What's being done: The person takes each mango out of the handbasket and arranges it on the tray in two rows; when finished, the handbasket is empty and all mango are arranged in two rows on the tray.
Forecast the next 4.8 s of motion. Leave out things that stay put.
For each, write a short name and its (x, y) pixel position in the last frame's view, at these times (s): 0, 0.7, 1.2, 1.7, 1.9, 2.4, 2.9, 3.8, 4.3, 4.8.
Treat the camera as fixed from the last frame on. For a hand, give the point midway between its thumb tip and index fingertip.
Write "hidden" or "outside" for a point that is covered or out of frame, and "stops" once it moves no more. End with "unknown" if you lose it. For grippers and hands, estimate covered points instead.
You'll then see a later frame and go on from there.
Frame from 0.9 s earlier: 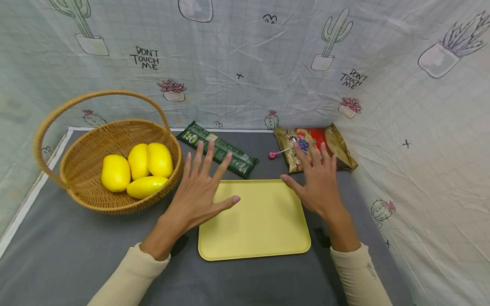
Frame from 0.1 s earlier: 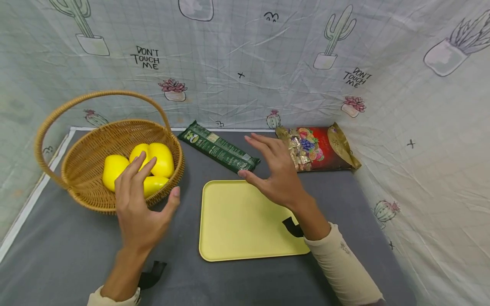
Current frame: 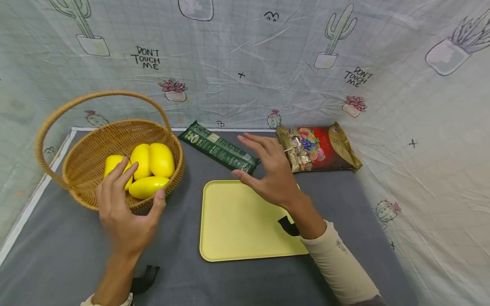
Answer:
yellow mango: (148, 187) (148, 187) (148, 187) (148, 187) (148, 187) (148, 187) (147, 192) (145, 197) (144, 190) (151, 184)
left hand: (144, 176) (86, 191) (87, 192) (95, 197) (97, 200) (97, 200) (98, 201) (101, 207) stops
right hand: (235, 156) (201, 159) (177, 165) (156, 173) (150, 177) (139, 185) (138, 188) (139, 197) (141, 191) (151, 184)

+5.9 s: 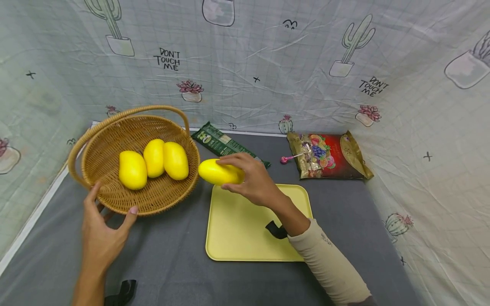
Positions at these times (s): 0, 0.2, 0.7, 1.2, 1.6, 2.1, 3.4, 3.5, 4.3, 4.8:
yellow mango: (220, 172) (228, 175) (231, 186) (230, 189) (230, 189) (230, 189) (237, 186) stops
right hand: (218, 176) (225, 178) (229, 189) (228, 192) (228, 189) (227, 190) (177, 163) (172, 161) (160, 158) (162, 159)

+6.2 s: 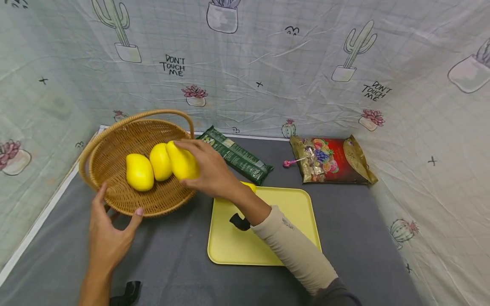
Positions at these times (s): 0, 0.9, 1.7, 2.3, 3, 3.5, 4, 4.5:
yellow mango: (182, 161) (234, 168) (272, 185) (277, 197) (277, 196) (282, 194) stops
right hand: (175, 162) (229, 169) (269, 186) (275, 198) (279, 200) (285, 198) (283, 191) (260, 174)

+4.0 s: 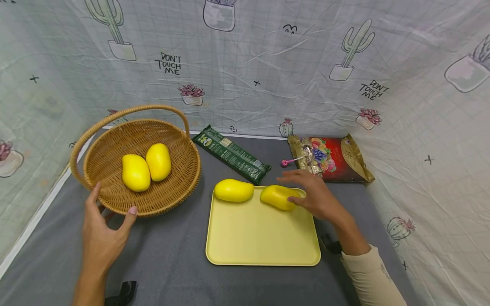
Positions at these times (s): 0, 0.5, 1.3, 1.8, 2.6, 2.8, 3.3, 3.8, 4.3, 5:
yellow mango: (136, 173) (136, 173) (136, 173) (136, 173) (136, 173) (135, 172) (133, 176) (136, 188) (139, 195) (150, 184)
right hand: (282, 191) (258, 175) (192, 164) (151, 166) (123, 168) (124, 169) (125, 173) (127, 189) (130, 195) (142, 184)

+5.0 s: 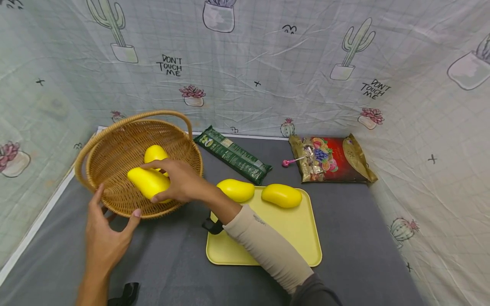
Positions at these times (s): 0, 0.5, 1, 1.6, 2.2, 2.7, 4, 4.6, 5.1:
yellow mango: (150, 184) (164, 177) (190, 186) (218, 198) (229, 211) (227, 221) (241, 218) stops
right hand: (143, 183) (159, 178) (183, 188) (213, 200) (224, 215) (224, 224) (195, 209) (164, 186) (157, 170)

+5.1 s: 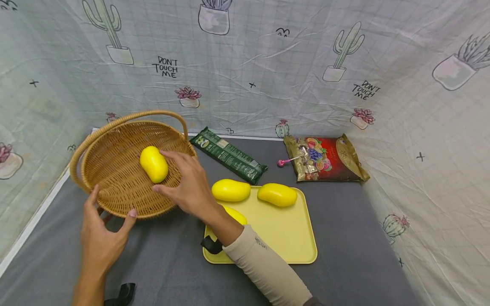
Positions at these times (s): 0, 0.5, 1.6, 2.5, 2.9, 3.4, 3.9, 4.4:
yellow mango: (154, 164) (154, 164) (151, 162) (149, 178) (145, 179) (146, 177) (152, 177) (173, 175)
right hand: (153, 170) (147, 160) (143, 159) (141, 176) (137, 176) (137, 176) (145, 177) (167, 177)

